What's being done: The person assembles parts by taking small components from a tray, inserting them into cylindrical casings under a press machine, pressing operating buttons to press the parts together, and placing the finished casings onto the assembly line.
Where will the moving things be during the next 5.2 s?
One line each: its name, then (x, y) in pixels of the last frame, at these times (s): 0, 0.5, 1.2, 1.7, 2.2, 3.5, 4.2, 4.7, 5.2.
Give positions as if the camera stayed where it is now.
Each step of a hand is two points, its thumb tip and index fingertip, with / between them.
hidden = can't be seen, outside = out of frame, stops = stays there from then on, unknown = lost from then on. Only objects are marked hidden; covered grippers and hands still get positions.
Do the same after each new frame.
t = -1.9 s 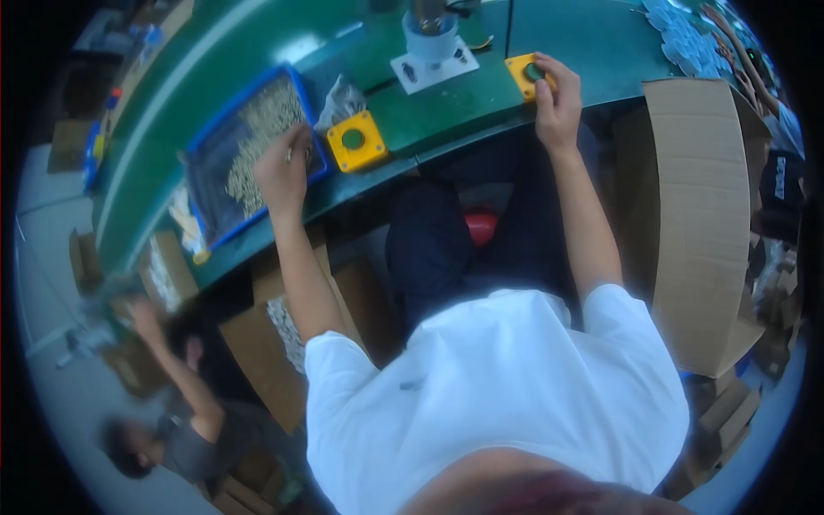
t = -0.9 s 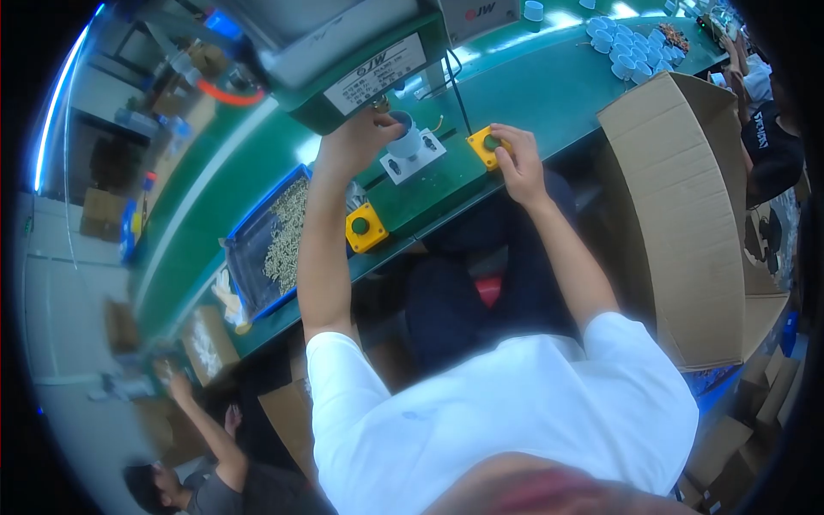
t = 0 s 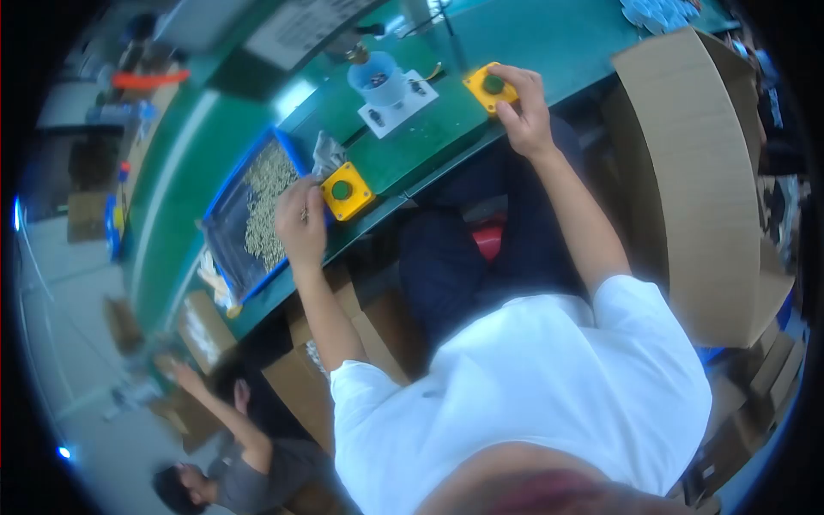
light blue cylindrical casing: (376, 79) (376, 79) (376, 79) (521, 35) outside stops
left hand: (320, 188)/(314, 182) (287, 231)/(282, 224) (284, 211)/(283, 206) (285, 210)/(285, 211) (286, 210)/(286, 210) (284, 211)/(283, 214) (265, 237)/(266, 243) (277, 223)/(278, 228) (282, 218)/(283, 220)
right hand: (500, 101)/(497, 75) (494, 98)/(483, 76) (419, 88)/(428, 38) (516, 55)/(536, 31) (513, 43)/(522, 23) (684, 11)/(683, 13) (684, 16)/(670, 3) (664, 6)/outside (660, 3)/(657, 1)

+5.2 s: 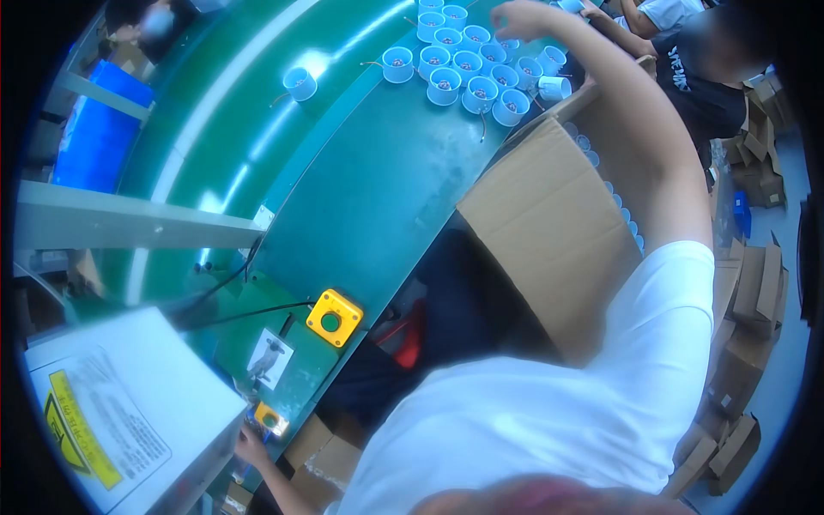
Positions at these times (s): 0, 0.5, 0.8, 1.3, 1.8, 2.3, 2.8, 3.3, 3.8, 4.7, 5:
light blue cylindrical casing: (398, 64) (398, 64) (398, 64) (398, 64) (398, 64) (398, 64) (398, 64) (343, 44) (265, 377) (262, 366) (265, 353)
light blue cylindrical casing: (554, 89) (547, 84) (533, 79) (515, 69) hidden hidden hidden hidden hidden hidden hidden
light blue cylindrical casing: hidden hidden hidden hidden (426, 23) (420, 22) (418, 38) hidden hidden hidden hidden
left hand: (240, 424)/(241, 423) (242, 425)/(243, 425) (239, 423)/(240, 422) (237, 421)/(239, 420) (237, 424)/(239, 423) (239, 421)/(235, 419) (243, 422)/(237, 419) (238, 422)/(239, 421) (232, 425)/(228, 420) (232, 426)/(228, 422) (258, 425)/(254, 422)
right hand: (513, 40)/(509, 36) (558, 75)/(557, 60) (536, 69)/(530, 46) (515, 65)/(509, 46) (412, 15)/(398, 3) (415, 25)/(412, 10) (403, 40)/(394, 29) (364, 85)/(335, 65) (272, 426)/(245, 389) (251, 400)/(234, 363) (265, 394)/(253, 352)

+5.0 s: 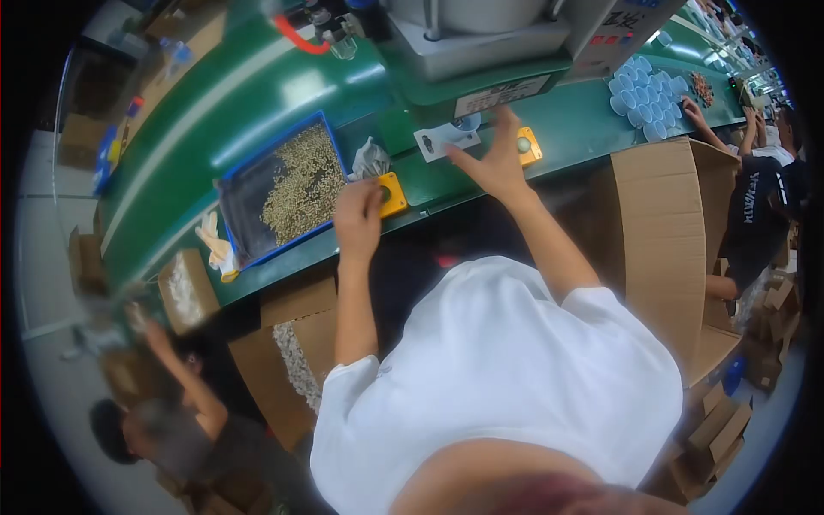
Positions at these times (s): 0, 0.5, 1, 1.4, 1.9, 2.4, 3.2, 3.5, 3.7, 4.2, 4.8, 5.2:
left hand: (369, 190)/(368, 184) (386, 190)/(385, 187) (385, 190)/(385, 187) (386, 189)/(383, 187) (386, 189)/(383, 188) (382, 200)/(382, 198) (398, 159)/(396, 155) (400, 162)/(397, 156) (399, 163)/(394, 157) (406, 154)/(396, 155) (419, 142)/(415, 110) (438, 116)/(436, 100)
right hand: (456, 142)/(490, 103) (447, 146)/(464, 109) (443, 144)/(460, 110) (446, 141)/(457, 110) (448, 142)/(459, 117) (522, 154)/(523, 140) (508, 141)/(504, 136) (509, 143)/(504, 137) (512, 145)/(508, 138) (521, 148)/(521, 140) stops

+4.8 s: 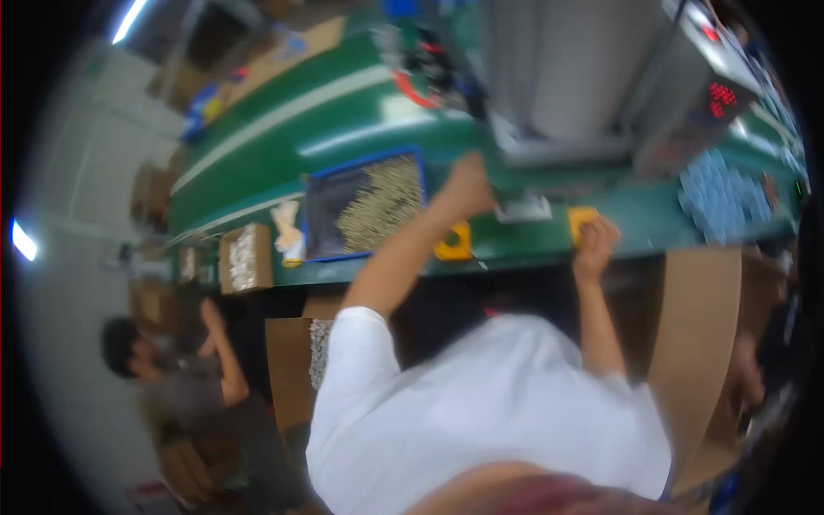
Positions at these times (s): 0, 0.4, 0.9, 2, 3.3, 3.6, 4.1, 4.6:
light blue cylindrical casing: hidden hidden hidden (523, 192) (546, 188) (635, 207) hidden hidden
left hand: (497, 201)/(500, 171) (518, 183)/(520, 168) (512, 181)/(507, 174) (401, 226)/(396, 217) (396, 222)/(389, 224) stops
right hand: (588, 228)/(588, 221) (589, 228)/(587, 222) (586, 228)/(587, 220) (585, 236)/(598, 222) (530, 200)/(564, 175) (624, 214)/(646, 206) (618, 190)/(635, 177) (684, 203)/(692, 206)

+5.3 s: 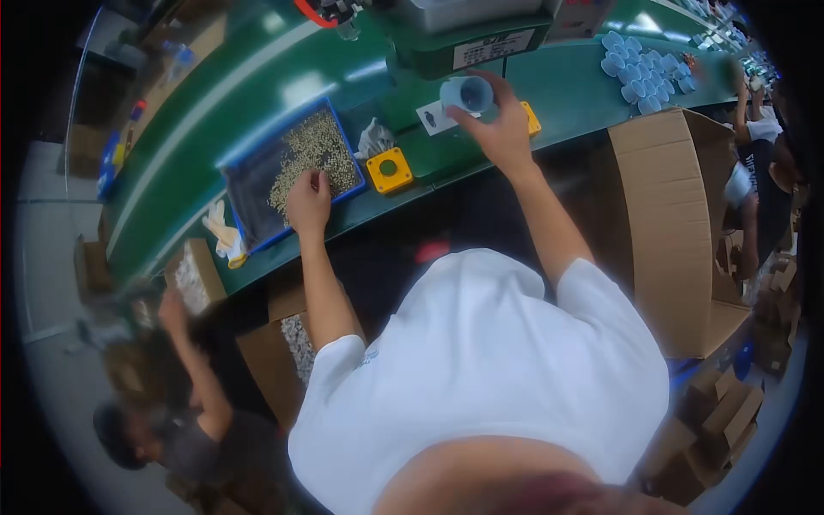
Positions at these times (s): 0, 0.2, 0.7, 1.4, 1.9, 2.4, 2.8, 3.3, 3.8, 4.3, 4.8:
left hand: (323, 170)/(317, 175) (323, 173)/(319, 177) (379, 179)/(377, 174) (327, 159)/(325, 160) (331, 161)/(328, 159) (380, 117)/(371, 116) (445, 82)/(433, 69) (448, 89)/(444, 77) (453, 91)/(448, 76) (402, 151)/(397, 139) (384, 170)/(381, 161)
right hand: (452, 108)/(474, 71) (436, 106)/(457, 67) (514, 118)/(525, 103) (525, 112)/(525, 103) (526, 114)/(525, 104) (525, 114)/(526, 105) (526, 114)/(527, 103) (526, 116)/(527, 106) (526, 114)/(525, 103) (528, 117)/(526, 107) (513, 110)/(511, 108)

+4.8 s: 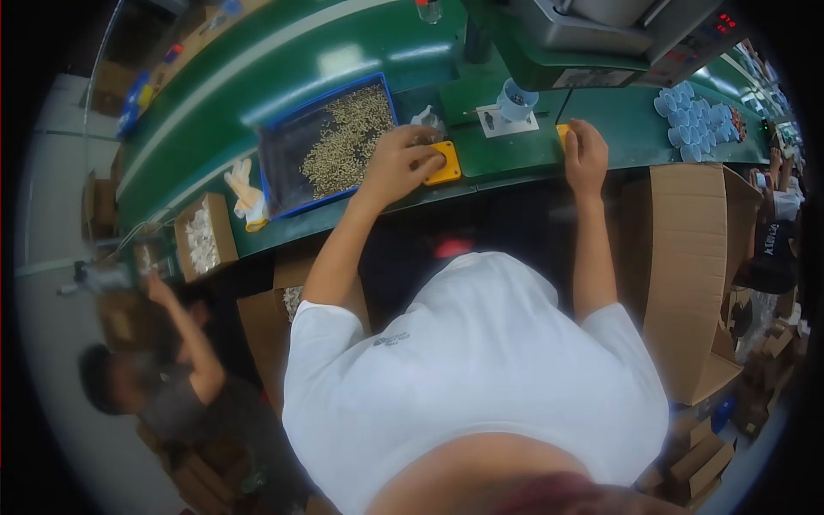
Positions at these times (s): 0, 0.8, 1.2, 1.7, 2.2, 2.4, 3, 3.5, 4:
light blue cylindrical casing: (516, 100) (516, 100) (516, 100) (601, 102) (594, 74) stops
light blue cylindrical casing: hidden hidden hidden hidden hidden hidden (658, 89) (572, 133) (517, 91)
left hand: (436, 162)/(433, 153) (371, 154)/(372, 147) (370, 152)/(370, 147) (369, 150)/(368, 145) (367, 151)/(364, 147) (366, 149)/(363, 144) (361, 144)/(355, 135) (356, 145)/(351, 138) (356, 146)/(350, 141)
right hand: (571, 131)/(569, 128) (577, 131)/(568, 127) (539, 115)/(557, 94) (574, 105)/(592, 90) (583, 106)/(596, 92) (588, 107)/(600, 92) (652, 90)/(660, 89) (567, 147)/(602, 120) (508, 108)/(534, 78)

